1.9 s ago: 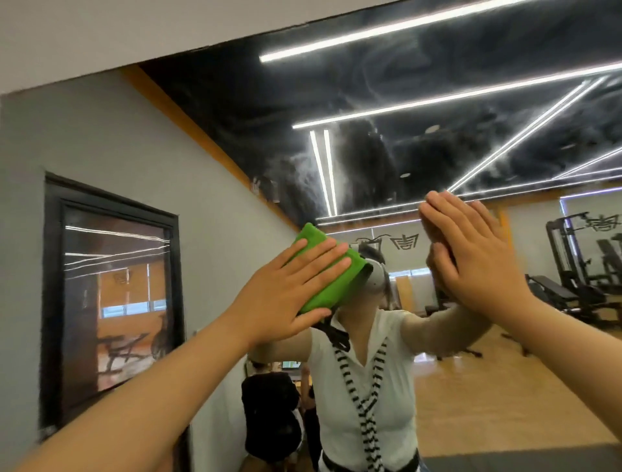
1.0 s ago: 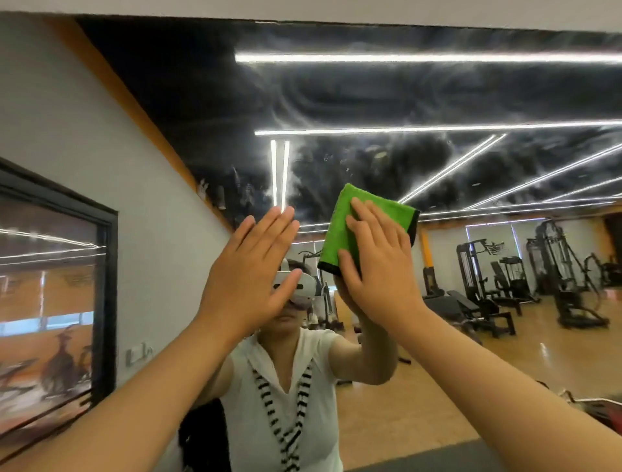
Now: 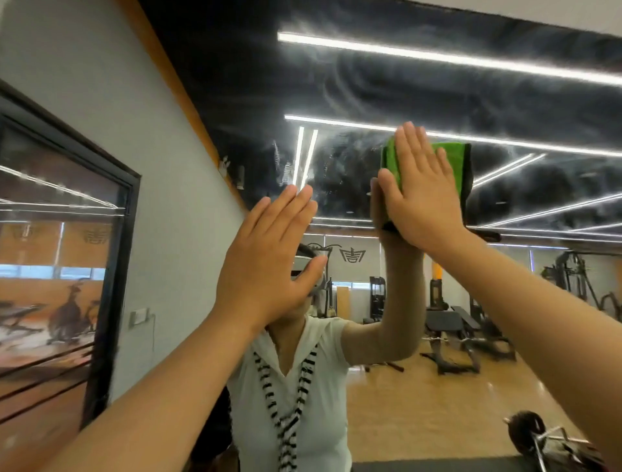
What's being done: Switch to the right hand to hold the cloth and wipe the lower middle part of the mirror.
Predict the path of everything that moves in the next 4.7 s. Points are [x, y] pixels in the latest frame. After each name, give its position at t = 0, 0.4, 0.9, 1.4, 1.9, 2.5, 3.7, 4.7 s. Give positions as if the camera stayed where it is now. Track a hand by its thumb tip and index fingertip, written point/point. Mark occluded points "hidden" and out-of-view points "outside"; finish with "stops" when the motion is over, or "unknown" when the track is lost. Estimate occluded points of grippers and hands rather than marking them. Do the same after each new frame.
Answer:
green cloth with black trim: [428, 182] [428, 184] [419, 188] [352, 200] [387, 188] [402, 177] [406, 269] [404, 326]
left hand: [324, 247]/[310, 194] [321, 243]/[309, 195] [320, 242]/[310, 194] [294, 228]/[278, 182] [295, 229]/[278, 182] [291, 226]/[276, 181] [289, 232]/[276, 184] [287, 229]/[276, 183]
right hand: [382, 168]/[398, 125] [388, 193]/[382, 156] [382, 207]/[398, 154] [346, 233]/[322, 190] [380, 205]/[368, 163] [377, 182]/[383, 140] [397, 288]/[389, 243] [377, 328]/[389, 281]

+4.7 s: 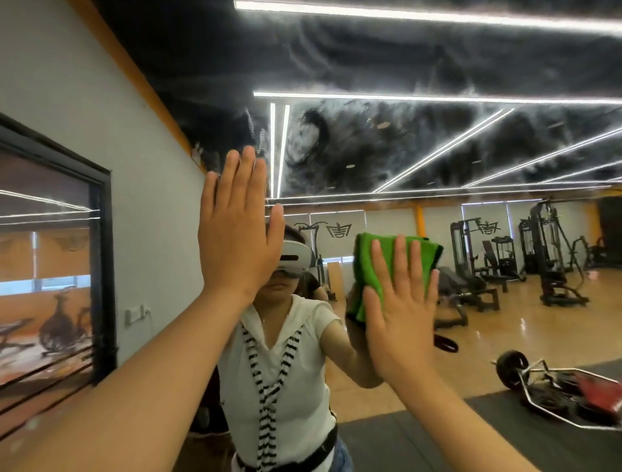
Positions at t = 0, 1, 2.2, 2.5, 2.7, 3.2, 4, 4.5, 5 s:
green cloth with black trim: [394, 275] [316, 259] [188, 174] [216, 153] [122, 195] [127, 141] [59, 106] [6, 170] outside
left hand: [274, 198]/[257, 155] [150, 210]/[123, 148] [73, 219]/[44, 165] [72, 218]/[47, 164] [19, 237]/[1, 179] outside outside outside outside
right hand: [369, 281]/[377, 237] [295, 294]/[282, 244] [156, 197]/[157, 150] [191, 156]/[195, 112] [105, 233]/[92, 190] [100, 143]/[103, 100] [24, 104]/[29, 61] outside outside

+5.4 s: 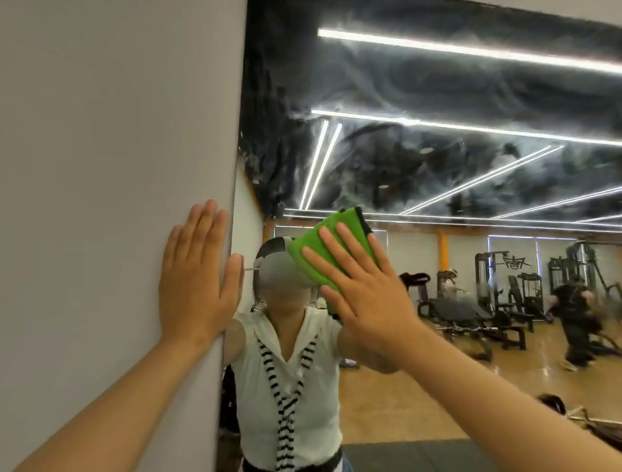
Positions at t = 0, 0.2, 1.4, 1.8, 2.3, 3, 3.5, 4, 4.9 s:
green cloth with black trim: [333, 251] [381, 229] [311, 237] [309, 199] [262, 176] [289, 211] [239, 294] [278, 352] [308, 388]
left hand: [233, 251]/[218, 208] [235, 250]/[217, 207] [204, 290]/[208, 245] [203, 295]/[208, 248] [200, 294]/[205, 250] [201, 301]/[205, 253] [206, 338]/[201, 287] [220, 384]/[215, 335] [223, 431]/[213, 379]
right hand: [322, 281]/[308, 246] [372, 247]/[361, 213] [290, 255]/[288, 213] [296, 204]/[298, 164] [237, 180]/[241, 139] [267, 215]/[275, 173] [228, 323]/[219, 279] [266, 376]/[263, 329] [295, 393]/[305, 345]

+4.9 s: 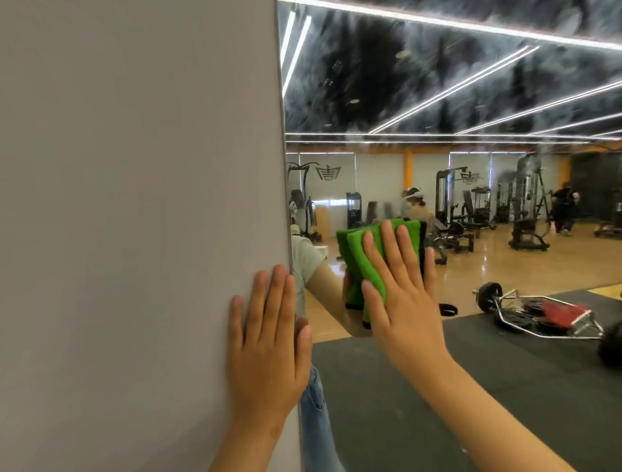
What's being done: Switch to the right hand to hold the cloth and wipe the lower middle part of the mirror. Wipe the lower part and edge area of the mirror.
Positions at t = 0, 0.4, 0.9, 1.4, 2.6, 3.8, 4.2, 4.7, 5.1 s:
green cloth with black trim: [381, 268] [395, 283] [354, 310] [361, 320] [368, 289] [373, 287] [367, 289] [355, 323] [364, 298]
right hand: [370, 272]/[371, 230] [382, 284]/[386, 244] [340, 324]/[338, 282] [348, 320]/[351, 283] [367, 261]/[371, 265] [383, 242]/[386, 246] [379, 245]/[383, 251] [361, 279]/[367, 290] [382, 245]/[385, 245]

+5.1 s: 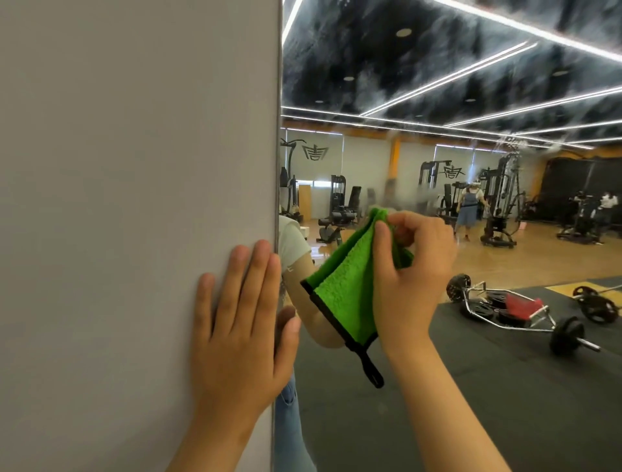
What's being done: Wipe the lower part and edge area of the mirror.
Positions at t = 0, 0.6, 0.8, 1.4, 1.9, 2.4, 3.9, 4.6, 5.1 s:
green cloth with black trim: [358, 282] [332, 332] [349, 273] [356, 259] [350, 271] [369, 208] [387, 200] [503, 172] [513, 159]
left hand: [289, 304]/[266, 246] [288, 304]/[265, 247] [296, 313]/[266, 251] [299, 317]/[265, 253] [285, 309]/[265, 250] [264, 307]/[244, 249] [360, 292]/[339, 232] [399, 287]/[370, 247] [396, 288]/[371, 246]
right hand: [385, 222]/[388, 222] [345, 274]/[344, 276] [376, 207]/[373, 207] [311, 253]/[364, 200] [304, 294]/[333, 230] [343, 200]/[367, 143] [347, 220]/[350, 158] [484, 167]/[505, 119] [492, 154]/[504, 107]

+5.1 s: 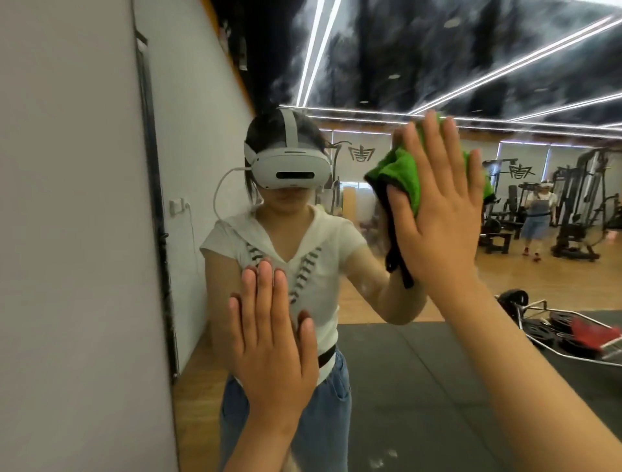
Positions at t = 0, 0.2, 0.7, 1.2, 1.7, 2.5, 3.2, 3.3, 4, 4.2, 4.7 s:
green cloth with black trim: [423, 180] [377, 207] [412, 271] [422, 290] [405, 288] [441, 308] [434, 318] [432, 322] [481, 308] [426, 331] [439, 295]
left hand: [300, 311]/[267, 268] [300, 310]/[268, 267] [299, 310]/[267, 268] [298, 310]/[266, 267] [301, 310]/[268, 267] [352, 325]/[327, 277] [386, 333]/[356, 287] [384, 334]/[359, 287] [377, 338]/[360, 299] [380, 339]/[360, 297] [378, 342]/[358, 308]
right hand: [394, 176]/[413, 123] [336, 213]/[351, 158] [382, 277]/[407, 230] [393, 298]/[418, 254] [364, 297]/[392, 250] [407, 313]/[443, 266] [393, 328]/[427, 283] [395, 336]/[421, 292] [478, 303]/[499, 269] [403, 342]/[410, 302] [416, 307]/[418, 265]

